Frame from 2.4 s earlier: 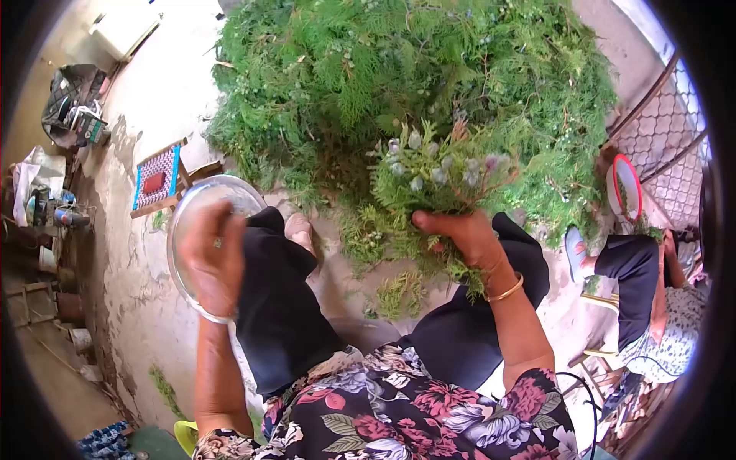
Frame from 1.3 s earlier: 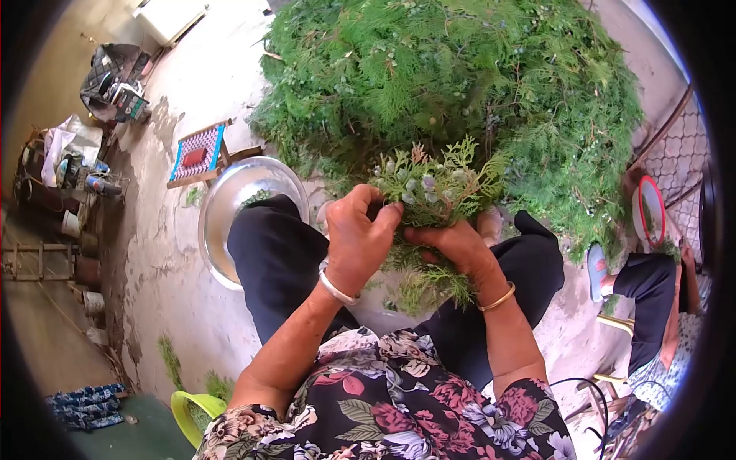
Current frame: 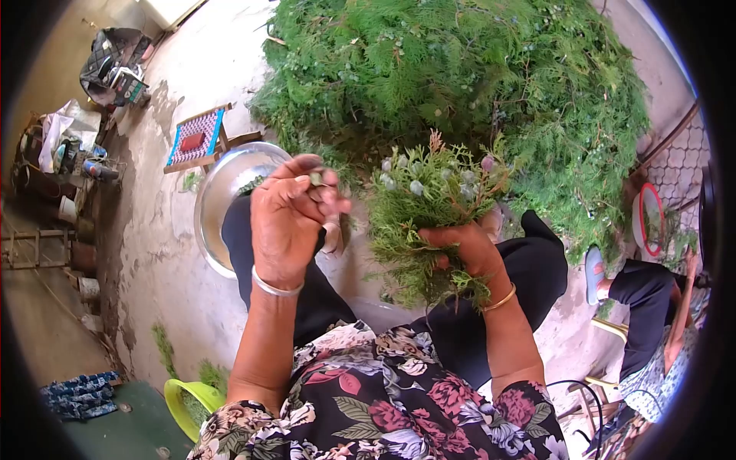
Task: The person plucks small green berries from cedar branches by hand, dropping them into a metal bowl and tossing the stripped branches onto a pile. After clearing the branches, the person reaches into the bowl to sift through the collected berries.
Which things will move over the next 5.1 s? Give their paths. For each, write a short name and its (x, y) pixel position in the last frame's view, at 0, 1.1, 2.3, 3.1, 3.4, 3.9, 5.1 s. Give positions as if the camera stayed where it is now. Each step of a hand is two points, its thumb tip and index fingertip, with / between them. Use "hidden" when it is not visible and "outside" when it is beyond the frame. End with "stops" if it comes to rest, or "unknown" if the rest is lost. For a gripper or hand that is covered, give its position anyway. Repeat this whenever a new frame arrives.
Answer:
left hand: (300, 170)/(316, 162) (332, 181)/(341, 186) (378, 202)/(375, 195) (261, 143)/(269, 140) (350, 190)/(353, 203) (377, 230)/(373, 225) (380, 236)/(379, 231)
right hand: (420, 233)/(417, 226) (416, 247)/(417, 235) (414, 259)/(410, 230) (421, 259)/(418, 236) (417, 258)/(414, 225) (413, 261)/(404, 233) (417, 237)/(415, 210)

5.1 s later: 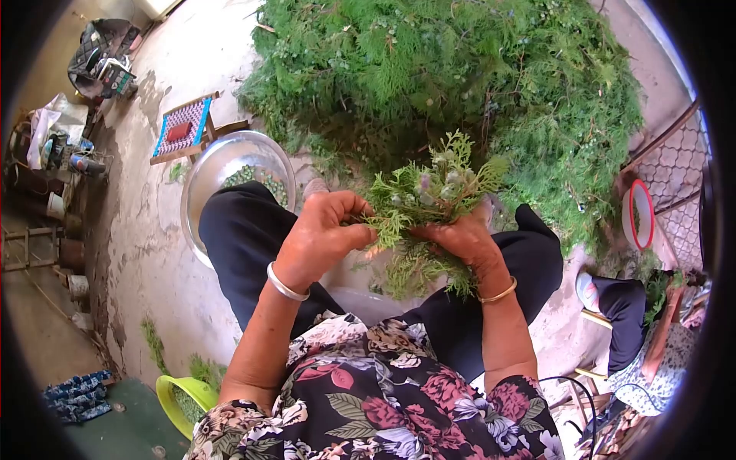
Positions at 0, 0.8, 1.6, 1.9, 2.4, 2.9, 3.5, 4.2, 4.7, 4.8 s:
bunch of cedar branches: (432, 201) (432, 197) (429, 203) (435, 211) (437, 192) (432, 196) (435, 182) (428, 192) (416, 223) (416, 223)
left hand: (373, 227)/(372, 222) (333, 178)/(336, 173) (358, 191)/(352, 192) (269, 141)/(272, 147) (393, 205)/(383, 200) (252, 146)/(270, 132) (320, 193)/(331, 183) (426, 193)/(422, 211) (409, 236)/(401, 239) (407, 235)/(396, 241)
right hand: (410, 228)/(409, 200) (414, 225)/(413, 204) (410, 233)/(405, 213) (414, 241)/(411, 223) (409, 222)/(407, 208) (413, 221)/(412, 209) (413, 210)/(410, 192) (416, 228)/(403, 216) (412, 234)/(408, 220) (410, 236)/(407, 223)

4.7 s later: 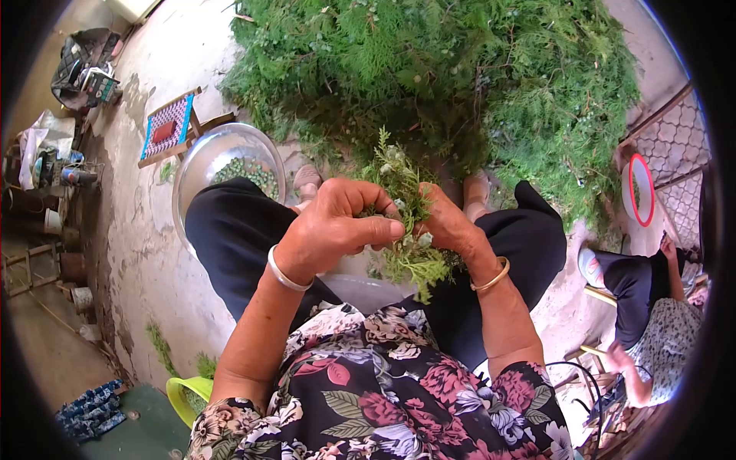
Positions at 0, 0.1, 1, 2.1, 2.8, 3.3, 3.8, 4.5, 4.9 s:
bunch of cedar branches: (407, 207) (407, 207) (394, 188) (422, 175) (426, 169) (428, 161) (416, 165) (403, 171) (392, 181)
left hand: (398, 225)/(390, 227) (396, 223)/(385, 229) (368, 215)/(361, 214) (369, 194)/(364, 174) (380, 239)/(376, 227) (400, 206)/(401, 194) (388, 204)/(379, 201) (305, 148)/(324, 169) (366, 205)/(364, 202)
right hand: (404, 219)/(399, 205) (402, 221)/(397, 207) (387, 225)/(373, 204) (394, 220)/(386, 188) (426, 168)/(415, 166) (410, 181)/(406, 166) (396, 190)/(391, 175) (415, 201)/(421, 175) (416, 206)/(415, 177)

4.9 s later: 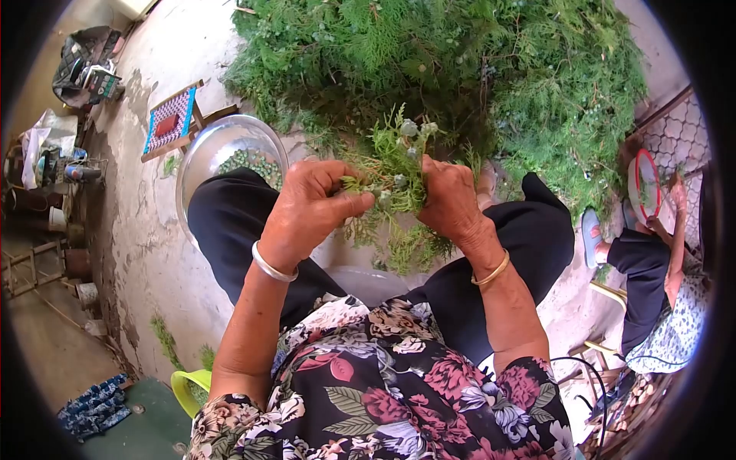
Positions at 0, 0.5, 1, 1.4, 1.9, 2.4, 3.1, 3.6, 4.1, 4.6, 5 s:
bunch of cedar branches: (397, 170) (388, 173) (392, 173) (392, 171) (391, 170) (391, 173) (427, 168) (403, 175) (391, 177) (385, 180) (381, 192)
left hand: (370, 195)/(368, 191) (326, 181)/(330, 170) (370, 186)/(359, 179) (366, 194)/(351, 180) (379, 184)/(368, 181) (352, 183)/(355, 183) (206, 159)/(187, 148) (365, 181)/(348, 149) (400, 182)/(386, 174) (373, 199)/(364, 197) (371, 235)/(362, 231)
right hand: (421, 196)/(420, 167) (418, 194)/(416, 171) (422, 187)/(420, 174) (424, 188)/(422, 176) (421, 185)/(421, 177) (426, 185)/(425, 175) (432, 166)/(418, 154) (426, 181)/(422, 164) (411, 184)/(410, 175) (413, 185)/(413, 180) (406, 186)/(406, 183)

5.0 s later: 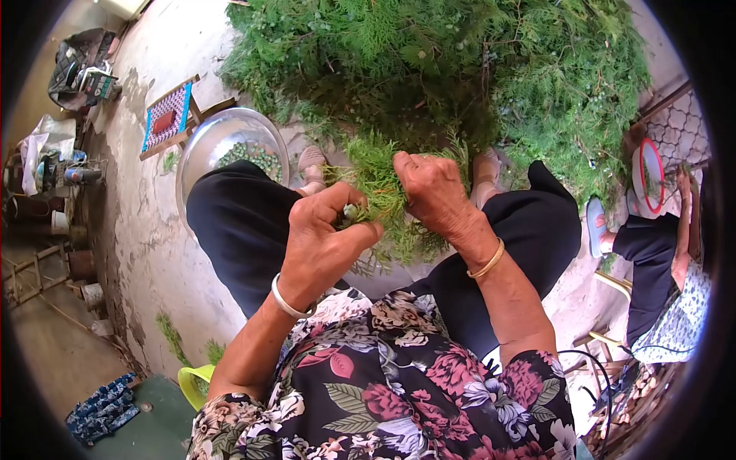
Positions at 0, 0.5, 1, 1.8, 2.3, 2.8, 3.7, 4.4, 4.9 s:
bunch of cedar branches: (382, 182) (445, 129) (460, 128) (367, 117) (343, 133) (153, 255) hidden hidden hidden
small cedar sprig with berries: hidden (383, 168) (383, 168) (383, 168) (383, 168) (383, 168) (383, 168) (394, 173) (399, 126)
left hand: (372, 228)/(362, 224) (279, 205)/(299, 187) (147, 170)/(125, 171) (368, 192)/(373, 171) (379, 204)/(380, 180) (183, 294)/(176, 286) (184, 180)/(177, 166) (391, 164)/(378, 156) (400, 112)/(396, 112)
right hand: (408, 176)/(408, 172) (447, 153)/(447, 133) (471, 113)/(429, 135) (428, 131)/(408, 114) (386, 166)/(394, 159) (363, 164)/(361, 160) (440, 109)/(440, 105) (474, 88)/(477, 85) (469, 76)/(471, 80)

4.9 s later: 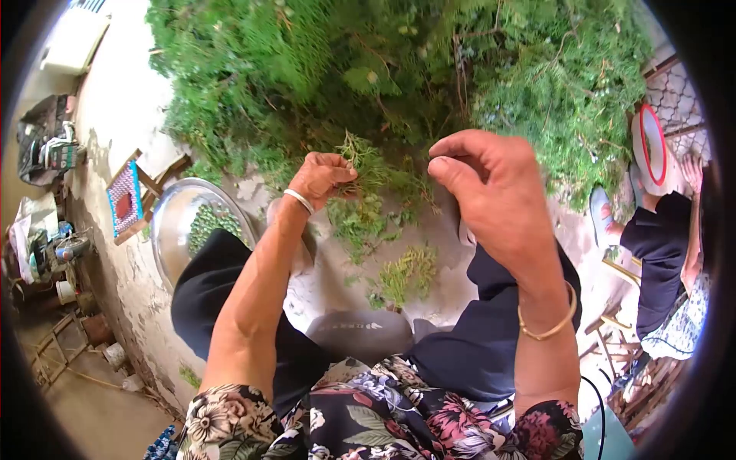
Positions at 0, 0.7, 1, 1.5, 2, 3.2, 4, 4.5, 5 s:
small cedar sprig with berries: (361, 178) (381, 128) (386, 110) (393, 124) (405, 89) (394, 105) (412, 118) (446, 108) (418, 117)
left hand: (355, 173)/(351, 173) (279, 81)/(315, 93) (259, 71)/(300, 81) (302, 133)/(315, 136) (295, 106)/(304, 134) (363, 132)/(366, 144) (337, 117)/(361, 134) (349, 153)/(363, 163) (353, 145)/(360, 147)
right hand: (438, 167)/(443, 164) (341, 117)/(349, 121) (362, 75)/(360, 75) (364, 84)/(362, 75) (418, 41)/(419, 35) (380, 72)/(391, 62) (400, 62)/(406, 55) (438, 50)/(444, 42) (406, 64)/(410, 56)

